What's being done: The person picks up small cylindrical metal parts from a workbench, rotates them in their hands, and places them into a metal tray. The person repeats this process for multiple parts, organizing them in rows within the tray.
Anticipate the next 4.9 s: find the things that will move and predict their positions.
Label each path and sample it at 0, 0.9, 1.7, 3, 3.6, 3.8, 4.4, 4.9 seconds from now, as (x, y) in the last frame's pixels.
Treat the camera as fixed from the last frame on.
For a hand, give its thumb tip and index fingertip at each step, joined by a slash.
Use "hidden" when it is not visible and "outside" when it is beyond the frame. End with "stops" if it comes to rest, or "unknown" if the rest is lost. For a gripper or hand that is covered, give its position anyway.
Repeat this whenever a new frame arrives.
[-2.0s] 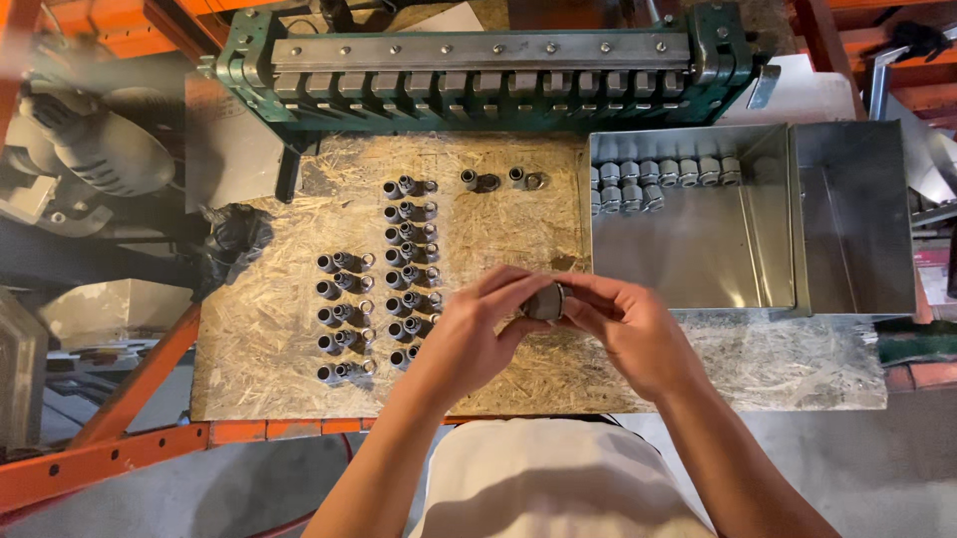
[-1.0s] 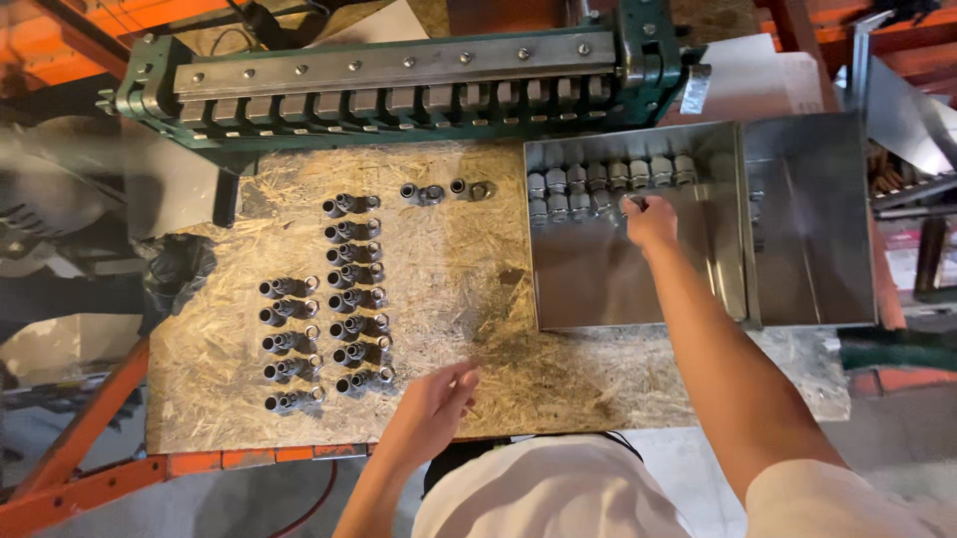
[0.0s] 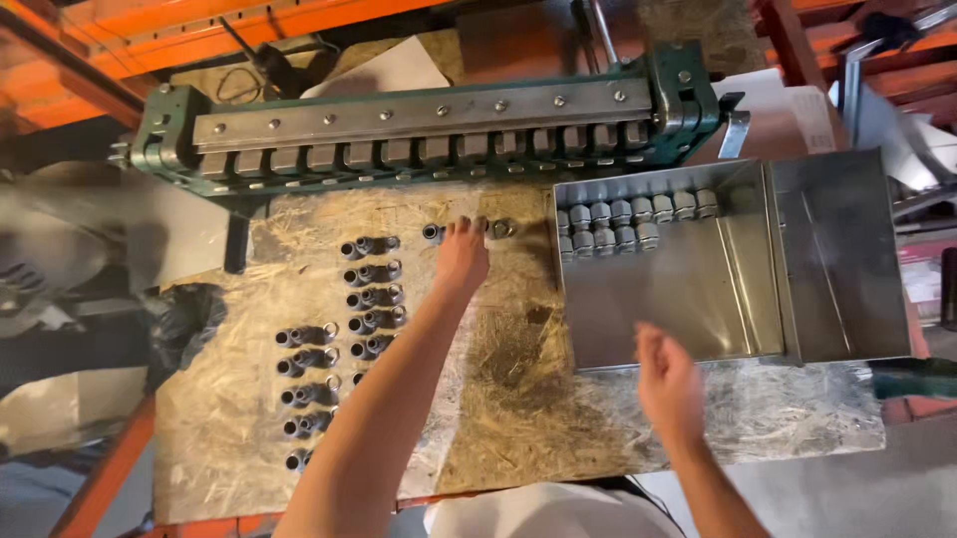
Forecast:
steel hex fitting: (480, 227) (380, 424) (415, 363) (466, 434) (446, 430) (451, 438) (456, 438) (513, 456)
thin metal ring: (501, 229) (506, 233) (466, 351) (502, 408) (483, 401) (481, 409) (483, 412) (540, 437)
left hand: (486, 251)/(484, 226) (396, 451)/(389, 404) (427, 379)/(427, 340) (485, 467)/(477, 401) (467, 456)/(455, 391) (466, 458)/(456, 395) (473, 458)/(463, 398) (508, 476)/(520, 431)
right hand: (650, 329)/(646, 347) (501, 249)/(505, 223) (466, 370)/(459, 342) (508, 408)/(498, 381) (542, 409)/(499, 425) (542, 457)/(505, 377) (519, 444)/(505, 368) (541, 414)/(511, 396)

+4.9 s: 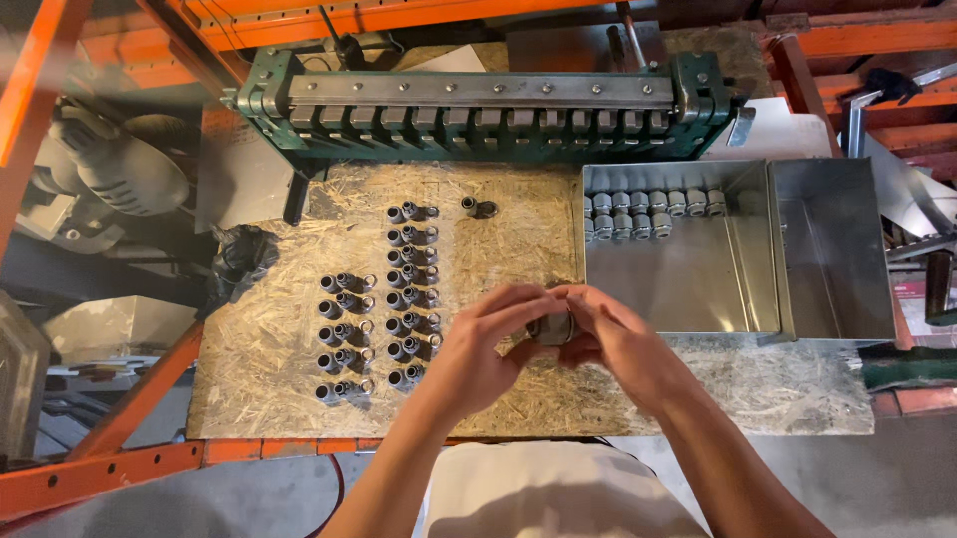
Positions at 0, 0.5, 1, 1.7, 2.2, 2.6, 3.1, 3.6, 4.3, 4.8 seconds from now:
steel hex fitting: (550, 324) (573, 316) (649, 295) (675, 227) stops
steel hex fitting: (470, 205) (470, 205) (470, 205) (470, 205) (470, 205) (466, 204) (439, 224) (449, 271) (520, 266) (522, 278)
thin metal ring: (570, 324) (586, 313) hidden hidden hidden hidden hidden hidden hidden hidden
thin metal ring: (487, 208) (487, 208) (487, 208) (487, 208) (487, 208) (487, 208) (483, 217) (492, 281) (535, 264) (543, 276)
left hand: (544, 340)/(559, 299) (583, 337)/(577, 292) (646, 333)/(624, 320) (583, 373)/(572, 372) (512, 309)/(508, 308) (474, 217)/(473, 188) (447, 238)/(445, 218) (459, 271)/(461, 263) (526, 253)/(526, 248) (533, 296)/(541, 263)
right hand: (574, 297)/(546, 298) (591, 312)/(576, 290) (645, 300)/(651, 283) (669, 221)/(686, 226) (701, 245)/(707, 246) (507, 240)/(509, 224) (477, 225)/(484, 213) (489, 284)/(495, 276) (537, 288)/(537, 247) (556, 258)/(542, 285)

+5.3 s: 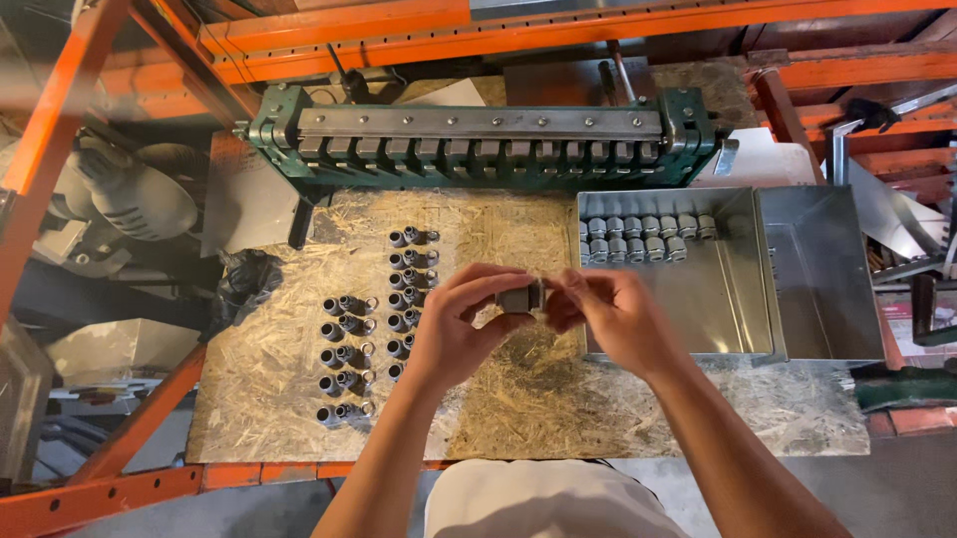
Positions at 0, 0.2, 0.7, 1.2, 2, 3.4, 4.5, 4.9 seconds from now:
steel hex fitting: (519, 296) (519, 295) (526, 293) (540, 303) (603, 349) (693, 248) (671, 250) (671, 250)
left hand: (535, 318)/(533, 278) (533, 314)/(528, 272) (542, 312)/(536, 270) (552, 324)/(552, 283) (624, 351)/(615, 327) (577, 421)/(571, 413) (397, 414)/(400, 390) (424, 401)/(428, 391)
right hand: (561, 278)/(549, 310) (569, 277)/(552, 308) (593, 284)/(581, 249) (573, 310)/(570, 257) (618, 371)/(616, 328) (695, 255)/(705, 251) (448, 411)/(450, 387) (441, 393)/(434, 386)

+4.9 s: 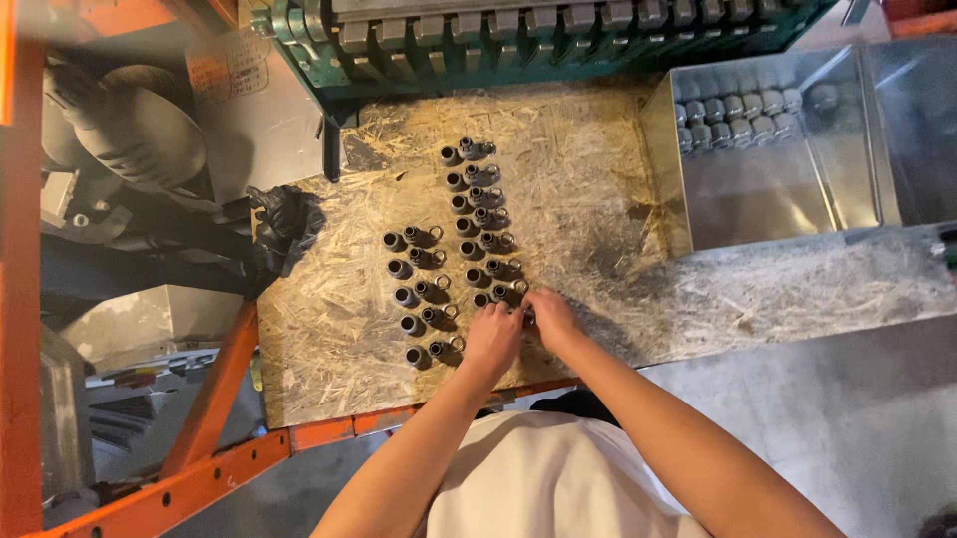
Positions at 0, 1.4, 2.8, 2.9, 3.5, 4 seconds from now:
threaded steel fitting body: (511, 317) (569, 269) (576, 256) (578, 256) (574, 274) (581, 276)
thin metal ring: (528, 309) (589, 268) (597, 253) (594, 253) (590, 270) (593, 276)
left hand: (515, 325)/(517, 315) (589, 288)/(582, 249) (591, 276)/(584, 233) (591, 275)/(584, 234) (588, 294)/(580, 239) (499, 342)/(486, 332)
right hand: (532, 315)/(523, 309) (599, 280)/(587, 255) (645, 241)/(617, 205) (647, 243)/(621, 208) (586, 281)/(575, 253) (593, 280)/(580, 259)

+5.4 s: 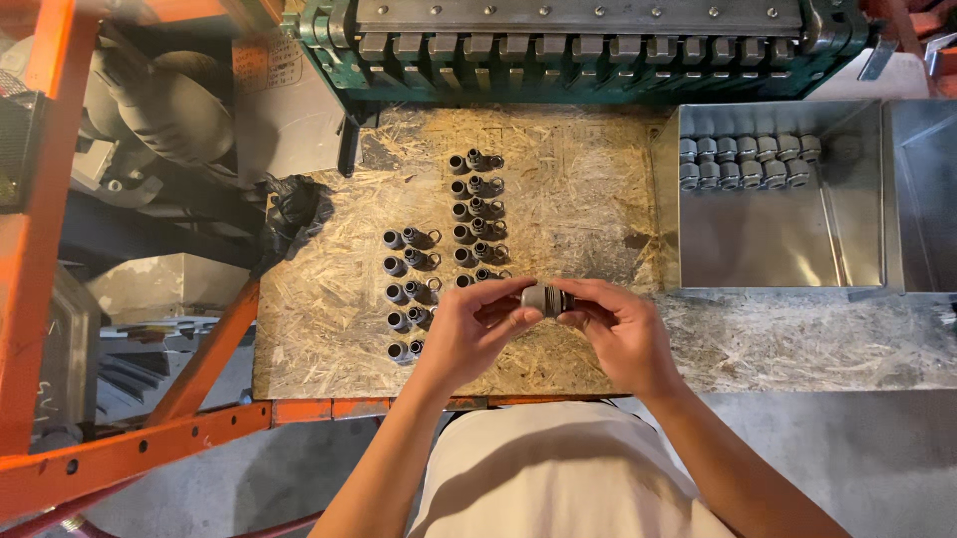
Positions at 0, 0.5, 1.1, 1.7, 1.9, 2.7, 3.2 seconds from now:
threaded steel fitting body: (556, 300) (565, 291) (567, 295) (566, 301) (567, 303) (581, 297) (598, 321)
steel hex cap nut: (534, 299) (542, 293) (546, 296) (545, 300) (549, 304) (564, 296) (583, 319)
thin metal ring: (562, 300) (572, 291) (573, 295) (572, 301) (573, 303) (587, 298) hidden
left hand: (540, 314)/(533, 283) (536, 312)/(533, 253) (536, 310)/(541, 260) (545, 312)/(548, 275) (545, 315)/(555, 287) (567, 311)/(563, 284) (600, 326)/(591, 323)
right hand: (563, 309)/(557, 279) (567, 304)/(565, 276) (567, 312)/(565, 279) (568, 314)/(566, 285) (569, 316)/(568, 284) (588, 306)/(581, 277) (593, 336)/(583, 301)

